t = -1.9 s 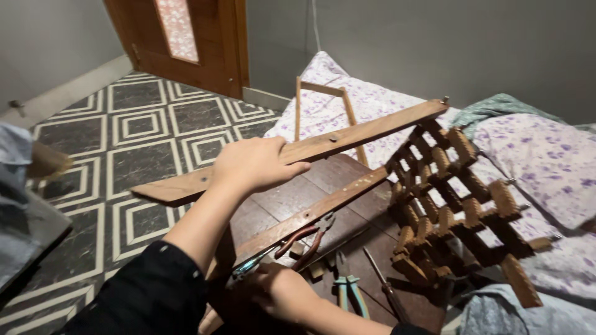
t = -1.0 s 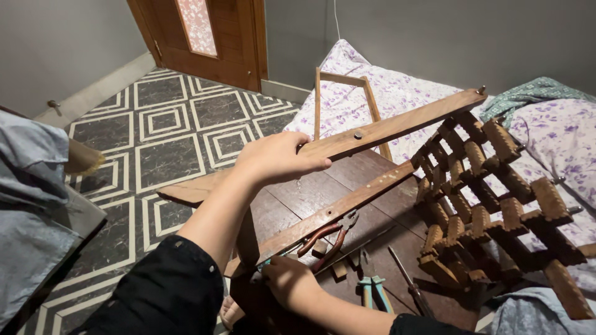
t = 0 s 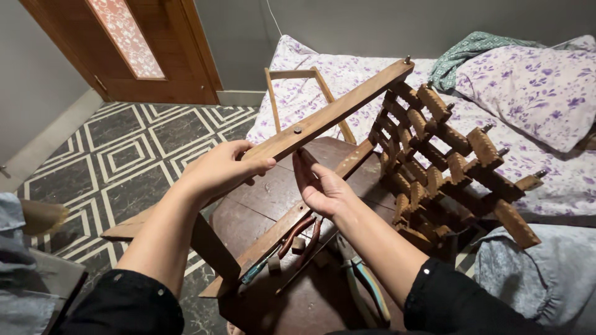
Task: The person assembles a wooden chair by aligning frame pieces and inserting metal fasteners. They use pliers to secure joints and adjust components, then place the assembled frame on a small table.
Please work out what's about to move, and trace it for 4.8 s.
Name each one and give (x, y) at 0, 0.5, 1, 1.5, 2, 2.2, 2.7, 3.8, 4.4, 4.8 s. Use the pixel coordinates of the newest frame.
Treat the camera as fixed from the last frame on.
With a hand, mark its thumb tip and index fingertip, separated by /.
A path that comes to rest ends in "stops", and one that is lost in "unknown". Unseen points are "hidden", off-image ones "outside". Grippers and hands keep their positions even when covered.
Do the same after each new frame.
wooden chair frame with slatted seat: (386, 149) (388, 143) (385, 145) (386, 147) (386, 147) (389, 143) (388, 146) (391, 136) (378, 132) (343, 153)
left hand: (275, 166)/(262, 160) (274, 166)/(262, 158) (275, 168)/(260, 149) (276, 168)/(261, 151) (276, 168)/(259, 168) (274, 176)/(257, 154) (240, 215)/(201, 176) (175, 157)/(195, 185) (166, 182)/(199, 212) (175, 251)/(217, 264)
right hand: (308, 164)/(304, 151) (304, 161)/(301, 148) (304, 162)/(300, 150) (304, 160)/(299, 152) (312, 177)/(306, 173) (332, 190)/(332, 199) (494, 177)/(530, 152) (498, 145)/(503, 121) (426, 90)/(426, 63) (344, 115)/(333, 98)

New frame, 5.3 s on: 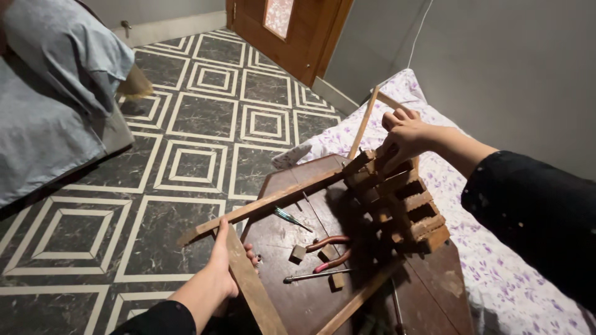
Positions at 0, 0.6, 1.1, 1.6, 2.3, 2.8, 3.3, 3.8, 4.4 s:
small metal nut: hidden hidden hidden hidden (302, 248) (312, 237) (316, 226) (310, 222) (313, 214)
left hand: (221, 216)/(246, 249) (219, 235)/(239, 265) (224, 239)/(216, 276) (184, 255)/(180, 262) (178, 187)/(183, 196) (224, 173)/(227, 182) (245, 147)/(244, 157) (269, 150)/(267, 155) (295, 193)/(301, 203)
right hand: (389, 173)/(389, 156) (394, 166)/(400, 140) (388, 276)/(388, 261) (354, 311)/(359, 301) (304, 252)/(309, 249) (309, 240)/(317, 236) (312, 228)/(323, 228) (307, 222)/(315, 225) (311, 214)/(316, 214)

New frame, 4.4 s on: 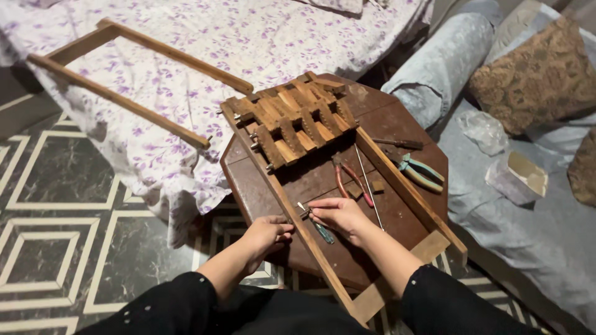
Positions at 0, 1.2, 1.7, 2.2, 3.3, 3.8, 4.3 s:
small teal screwdriver: (320, 229) (320, 229) (320, 229) (320, 229) (320, 229) (320, 229) (343, 203)
right hand: (317, 212)/(311, 206) (309, 202)/(311, 210) (316, 202)/(311, 199) (305, 196)/(311, 213) (331, 181)/(312, 210) (336, 178)/(320, 198) (347, 214)/(353, 209)

